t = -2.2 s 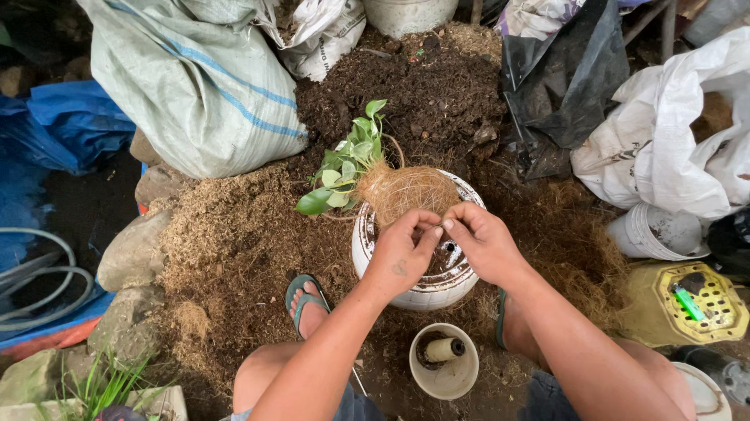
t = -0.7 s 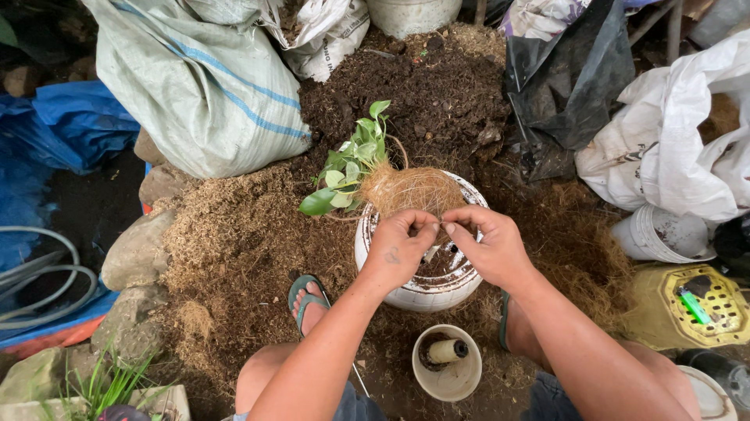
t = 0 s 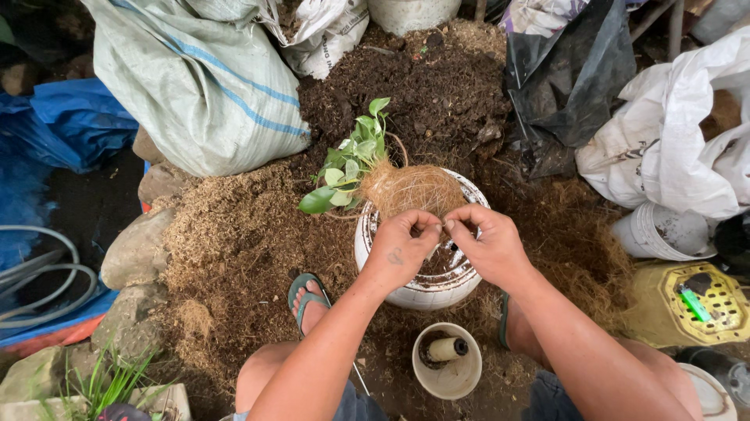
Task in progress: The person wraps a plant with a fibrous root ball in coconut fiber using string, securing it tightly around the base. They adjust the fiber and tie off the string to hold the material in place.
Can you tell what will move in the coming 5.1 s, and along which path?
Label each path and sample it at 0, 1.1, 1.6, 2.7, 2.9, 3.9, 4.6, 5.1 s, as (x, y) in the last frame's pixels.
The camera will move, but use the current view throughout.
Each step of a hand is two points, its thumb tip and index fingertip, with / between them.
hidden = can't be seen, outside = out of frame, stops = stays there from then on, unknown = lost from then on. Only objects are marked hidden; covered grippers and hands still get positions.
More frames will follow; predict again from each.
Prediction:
left hand: (438, 229)/(439, 227) (423, 217)/(426, 225) (409, 218)/(414, 217) (421, 236)/(420, 236) (421, 242)/(418, 241) (415, 228)/(416, 227) (415, 227)/(418, 231) (415, 225)/(422, 226)
right hand: (451, 225)/(447, 220) (446, 214)/(444, 211) (439, 235)/(439, 232) (427, 240)/(420, 234) (423, 243)/(423, 243) (428, 235)/(427, 234) (429, 230)/(425, 226) (427, 226)/(426, 225)

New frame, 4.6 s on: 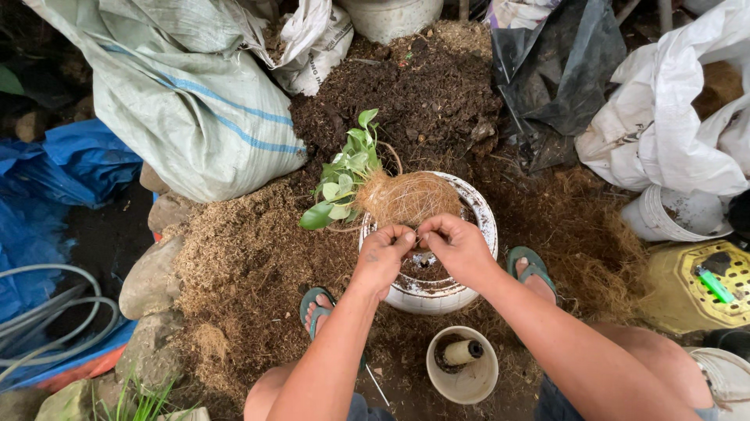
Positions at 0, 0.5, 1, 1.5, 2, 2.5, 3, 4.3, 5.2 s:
leafy plant with coconut fiber root ball: (395, 194) (395, 194) (395, 194) (395, 194) (395, 194) (395, 194) (405, 205) (420, 208) (304, 177)
small spool of thin white string: hidden hidden (421, 234) (424, 233) (427, 229) (432, 226) hidden (560, 235) (726, 326)
left hand: (414, 234)/(417, 238) (412, 232)/(419, 233) (408, 235)/(412, 228) (404, 234)/(408, 224) (402, 234)/(402, 221) (406, 236)/(404, 217) (373, 204)/(379, 226) (416, 225)/(408, 200) (299, 190)/(284, 170)
right hand: (427, 236)/(422, 232) (425, 232)/(424, 231) (436, 226)/(435, 228) (445, 229)/(444, 231) (454, 225)/(452, 225) (458, 216)/(457, 218) (420, 262)/(437, 249) (529, 218)/(510, 213) (632, 305)/(622, 308)

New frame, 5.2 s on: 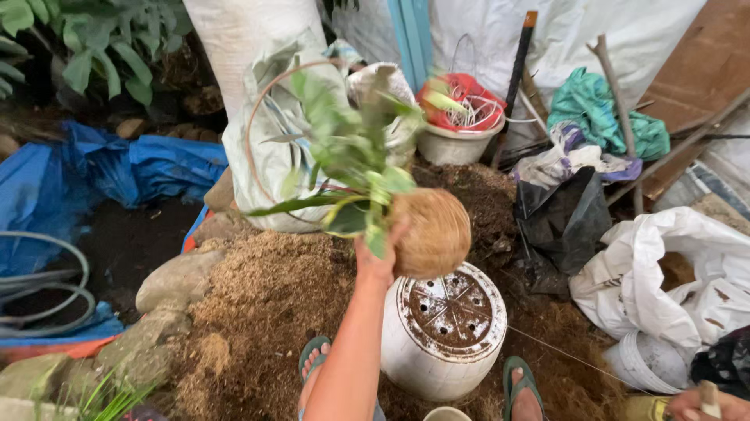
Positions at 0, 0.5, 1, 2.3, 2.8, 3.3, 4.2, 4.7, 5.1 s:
leafy plant with coconut fiber root ball: (408, 214) (421, 220) (466, 288) (472, 281) (434, 241) (456, 243) (495, 293) (510, 334) (501, 321)
small spool of thin white string: (708, 400) (684, 262) (663, 140) (546, 200) (537, 274) (525, 369) (551, 242) (531, 277) (600, 258)
left hand: (405, 219)/(389, 206) (415, 223)/(403, 208) (423, 275)/(465, 249) (435, 256)/(469, 249) (391, 231)/(427, 216) (427, 235)/(453, 229) (446, 278)/(481, 263) (478, 295)/(482, 298) (475, 308)/(507, 302)
right hand: (638, 374)/(629, 378) (644, 268)/(645, 272) (647, 138)/(663, 144) (542, 222)/(536, 209) (449, 308)/(451, 304) (543, 376)/(538, 370) (529, 250)/(531, 248) (510, 286)/(523, 283) (590, 274)/(591, 280)

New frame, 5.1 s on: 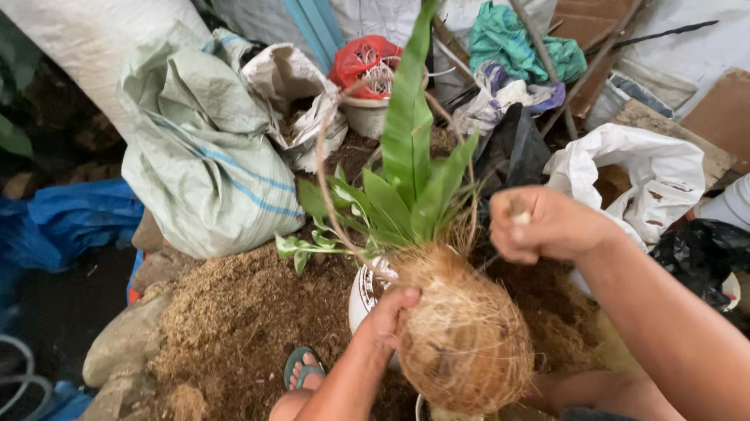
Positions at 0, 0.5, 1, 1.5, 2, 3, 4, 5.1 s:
leafy plant with coconut fiber root ball: (448, 298) (383, 245) (404, 259) (441, 288) (428, 279) (416, 249) (377, 240) (358, 232)
small spool of thin white string: (519, 215) (481, 305) (476, 400) (465, 244) (529, 226) (486, 198) (459, 365) (414, 362)
left hand: (420, 293)/(453, 274) (334, 240)/(373, 216) (386, 238)/(406, 238) (425, 264)/(445, 266) (381, 251)/(416, 245) (397, 265)/(390, 227) (373, 251)/(370, 233) (321, 245)/(352, 213)
right hand: (513, 234)/(517, 237) (458, 309)/(455, 301) (483, 418)/(495, 402) (474, 271)/(461, 260) (532, 247)/(524, 246) (472, 236)/(497, 223) (469, 375)/(483, 356) (401, 377)/(415, 369)

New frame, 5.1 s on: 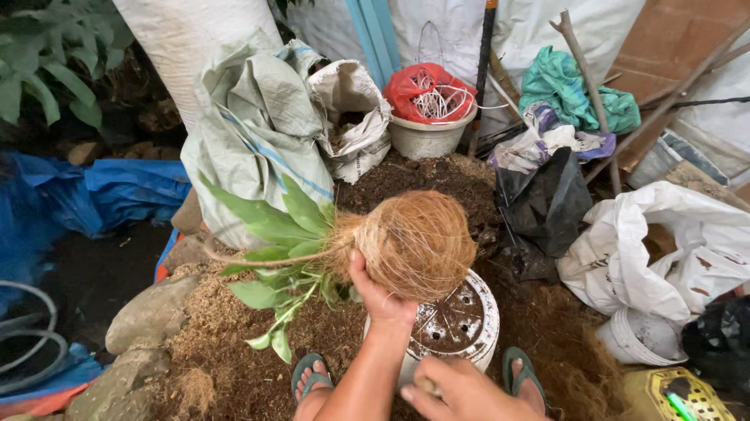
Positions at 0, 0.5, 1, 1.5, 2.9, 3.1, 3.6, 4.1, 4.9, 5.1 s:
leafy plant with coconut fiber root ball: (389, 246) (430, 266) (458, 267) (472, 296) (462, 310) (451, 305) (411, 264) (445, 283) (462, 303) (467, 309)
small spool of thin white string: (429, 384) (532, 169) (535, 192) (497, 231) (554, 168) (543, 196) (448, 353) (526, 311) (537, 246) (552, 255)
left hand: (353, 252)/(384, 226) (404, 278)/(428, 252) (407, 277)/(453, 256) (433, 265)/(468, 265) (429, 286)/(461, 269) (404, 282)/(450, 259) (369, 253)/(412, 237) (414, 261)/(446, 262) (436, 279)/(463, 279) (440, 281)/(466, 278)
right hand: (415, 397)/(429, 390) (527, 200)/(517, 190) (528, 202)/(518, 209) (485, 255)/(495, 239) (543, 203)/(550, 192) (538, 197)/(535, 205) (448, 332)/(447, 333) (524, 341)/(519, 324) (535, 262)/(530, 256) (539, 268)/(528, 259)

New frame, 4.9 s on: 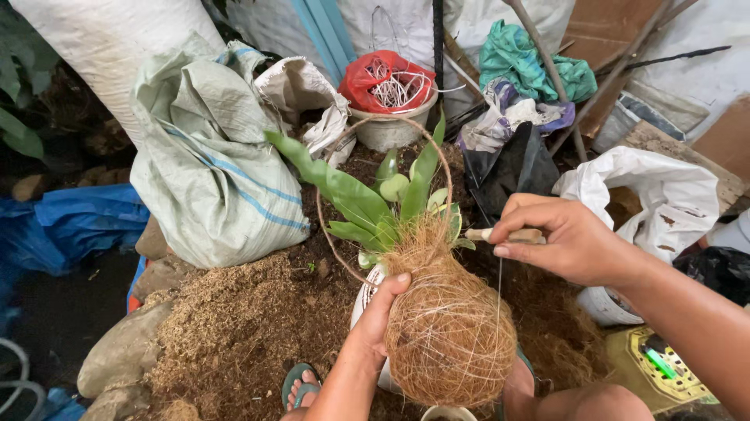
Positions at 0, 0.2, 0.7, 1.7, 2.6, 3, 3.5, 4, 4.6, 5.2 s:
leafy plant with coconut fiber root ball: (436, 298) (441, 303) (449, 320) (394, 259) (377, 261) (402, 275) (393, 284) (387, 267) (401, 308) (373, 267)
small spool of thin white string: (502, 235) (514, 246) (570, 236) (469, 386) (472, 321) (474, 293) (461, 346) (448, 396) (467, 203) (446, 409)
left hand: (407, 277)/(436, 273) (411, 279)/(438, 271) (410, 302)/(457, 296) (356, 250)/(390, 236) (326, 252)/(370, 228) (374, 262)/(397, 248) (333, 274)/(380, 247) (346, 253)/(382, 241) (341, 286)/(392, 247) (322, 259)/(360, 234)
right hand: (501, 252)/(496, 246) (503, 261)/(491, 253) (557, 281)/(586, 264) (483, 391)/(484, 368) (411, 383)/(407, 376) (473, 320)/(483, 309) (451, 239)/(447, 248) (443, 400)/(458, 390) (445, 210)/(457, 223) (446, 408)/(454, 397)

